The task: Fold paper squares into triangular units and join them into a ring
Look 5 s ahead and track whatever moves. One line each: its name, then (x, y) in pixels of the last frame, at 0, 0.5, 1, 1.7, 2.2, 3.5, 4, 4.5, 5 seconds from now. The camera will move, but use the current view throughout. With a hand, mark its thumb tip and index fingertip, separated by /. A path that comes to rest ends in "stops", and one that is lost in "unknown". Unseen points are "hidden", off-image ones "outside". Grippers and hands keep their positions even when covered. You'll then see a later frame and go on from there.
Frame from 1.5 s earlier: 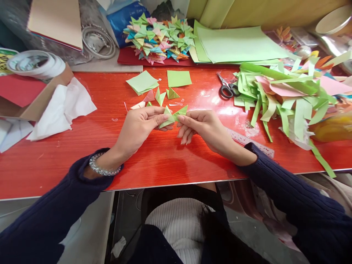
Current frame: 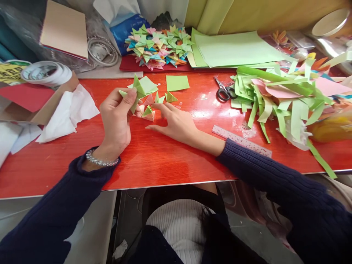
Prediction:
chain of folded paper units: (134, 93) (147, 101) (161, 116) (159, 114) (162, 115) (164, 117) (164, 119) (165, 122) (166, 124)
peach folded paper unit: (140, 111) (169, 113) (178, 110) (179, 107) (186, 108) (183, 118) (181, 122) stops
left hand: (140, 91)/(137, 100) (152, 101)/(149, 103) (165, 114)/(162, 114) (162, 112)/(160, 112) (167, 117)/(165, 110) (166, 118)/(164, 114) (169, 123)/(169, 119) (165, 125)/(172, 118) (167, 127)/(172, 123)
right hand: (149, 124)/(152, 105) (170, 112)/(174, 112) (178, 114)/(175, 111) (179, 112)/(172, 106) (178, 109)/(179, 111) (180, 118)/(174, 121) (181, 122)/(172, 125) stops

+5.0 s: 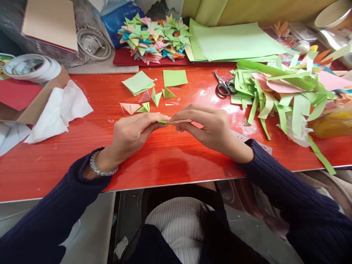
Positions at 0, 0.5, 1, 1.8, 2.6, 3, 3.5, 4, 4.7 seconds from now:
chain of folded paper units: (163, 122) (164, 124) (162, 125) (162, 124) (174, 114) (179, 113) (184, 111) (183, 112) (182, 112)
peach folded paper unit: (180, 122) (179, 116) (175, 117) (171, 112) (176, 97) (176, 97) (176, 102) (176, 104) (177, 108)
green folded paper unit: (168, 93) (168, 93) (168, 93) (166, 93) (194, 92) (201, 93) (208, 90) (205, 98) (198, 105)
left hand: (164, 124)/(170, 121) (169, 122)/(163, 129) (170, 121)/(163, 129) (170, 117)/(167, 122) (181, 105)/(173, 99) (183, 105)/(178, 103) (183, 109)/(184, 108) (183, 110)/(184, 109) (181, 113)/(184, 111)
right hand: (181, 120)/(170, 125) (170, 117)/(174, 129) (169, 115)/(175, 131) (171, 96)/(172, 87) (189, 100)/(188, 90) (193, 96)/(194, 96) (197, 99)/(197, 94) (195, 103)/(191, 103) (195, 107)/(187, 108)

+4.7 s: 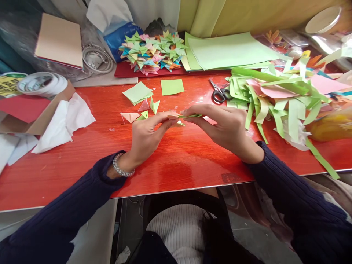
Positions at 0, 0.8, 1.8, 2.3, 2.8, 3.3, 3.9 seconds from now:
chain of folded paper units: (177, 121) (174, 135) (173, 140) (174, 132) (175, 130) (174, 132) (178, 134)
peach folded paper unit: (172, 117) (176, 123) (176, 129) (173, 121) (171, 123) (170, 124) (175, 129)
green folded paper unit: (190, 116) (187, 117) (183, 125) (183, 115) (179, 112) (177, 113) (176, 115)
pink folded paper unit: (144, 106) (144, 106) (138, 94) (196, 102) (193, 109) (192, 113) (192, 123)
left hand: (176, 122)/(179, 120) (182, 121)/(177, 133) (185, 127)/(178, 135) (182, 122)/(174, 128) (181, 120)/(176, 113) (181, 119)/(176, 117) (182, 120)/(179, 122)
right hand: (189, 117)/(182, 117) (178, 124)/(188, 131) (139, 94)/(142, 94) (199, 97)/(197, 84) (194, 108)/(193, 105) (190, 114)/(192, 104) (188, 114)/(190, 117)

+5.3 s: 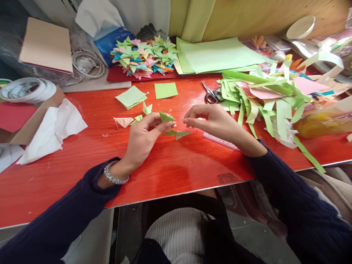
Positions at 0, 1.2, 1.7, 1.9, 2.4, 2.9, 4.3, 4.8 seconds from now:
chain of folded paper units: (171, 131) (168, 138) (170, 127) stops
green folded paper unit: (167, 117) (164, 117) (162, 117) (163, 119) (164, 119) (162, 119) (167, 124) (168, 125)
pink folded paper unit: (188, 116) (182, 106) (185, 104) (186, 107) (189, 113) (184, 126) (184, 116) (185, 120)
left hand: (173, 123)/(172, 123) (171, 122)/(170, 123) (169, 121)/(168, 120) (171, 123)/(170, 121) (170, 123)/(171, 122) (170, 126)/(169, 124) (169, 129)/(175, 124) (170, 129)/(176, 126)
right hand: (185, 120)/(191, 128) (175, 107)/(179, 111) (174, 111)/(175, 110) (177, 115)/(174, 110) (180, 117)/(175, 116) (183, 123)/(172, 126) (179, 119)/(177, 120) (180, 122)/(175, 125)

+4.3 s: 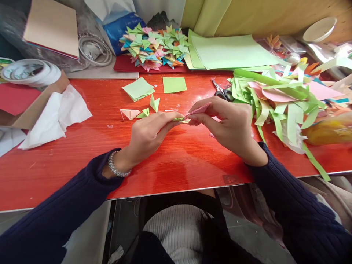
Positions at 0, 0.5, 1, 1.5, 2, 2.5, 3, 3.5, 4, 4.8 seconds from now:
chain of folded paper units: (181, 120) (181, 122) (179, 126) (176, 136) (175, 141) (174, 138) (175, 140) (174, 142) (172, 142) (180, 146)
peach folded paper unit: hidden hidden hidden hidden (173, 139) (172, 135) (173, 138) (172, 140) (170, 140) (177, 146)
green folded paper unit: (178, 119) (178, 120) (177, 118) (176, 119) (175, 120) (175, 118) (174, 120) (174, 123) (171, 123) (180, 135)
pink folded paper unit: (197, 111) (197, 116) (195, 112) (190, 113) (186, 116) (188, 115) (187, 117) (185, 121) (180, 126) (189, 126)
green folded paper unit: (144, 113) (144, 113) (144, 113) (144, 113) (144, 113) (144, 113) (144, 113) (144, 113) (144, 113) (166, 81)
right hand: (191, 114)/(188, 115) (192, 117)/(186, 120) (187, 118)/(187, 122) (185, 113)/(192, 125) (181, 117)/(189, 129) (182, 117)/(187, 127) (180, 118)/(187, 129) (177, 121)/(184, 131) (180, 114)/(188, 123) (156, 93)/(163, 96)

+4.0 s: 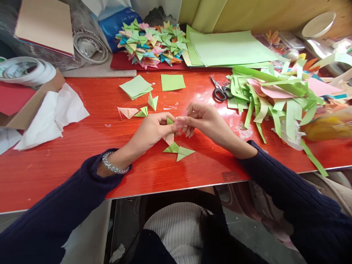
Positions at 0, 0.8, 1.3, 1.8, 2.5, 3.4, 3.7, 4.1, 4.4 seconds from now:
chain of folded paper units: (171, 140) (179, 144) (183, 136) (179, 135) (186, 124) (187, 142) stops
peach folded paper unit: (169, 139) (176, 144) (181, 137) (177, 136) hidden (185, 143) stops
green folded paper unit: (170, 121) (179, 133) (178, 128) (175, 127) hidden (181, 137) stops
pink folded paper unit: (179, 124) (189, 124) (179, 113) (177, 112) (174, 115) (180, 123) stops
green folded paper unit: (142, 111) (165, 78) (191, 109) (192, 107) (200, 102) (183, 112) stops
light green folded paper unit: (153, 101) (153, 101) (153, 101) (153, 101) (153, 101) (153, 101) (152, 102) (154, 113) hidden
left hand: (188, 124)/(179, 130) (190, 127)/(188, 132) (184, 120)/(182, 115) (183, 119)/(178, 115) (181, 120)/(183, 117) (189, 129)/(187, 127) (190, 130)/(185, 129) (188, 128)/(184, 126) (190, 129)/(186, 126)
right hand: (179, 112)/(187, 121) (155, 91)/(162, 94) (186, 106)/(180, 97) (188, 107)/(183, 99) (190, 112)/(192, 100) (180, 97)/(183, 102) (149, 106)/(154, 100) (152, 110)/(152, 107) (160, 118)/(157, 119)

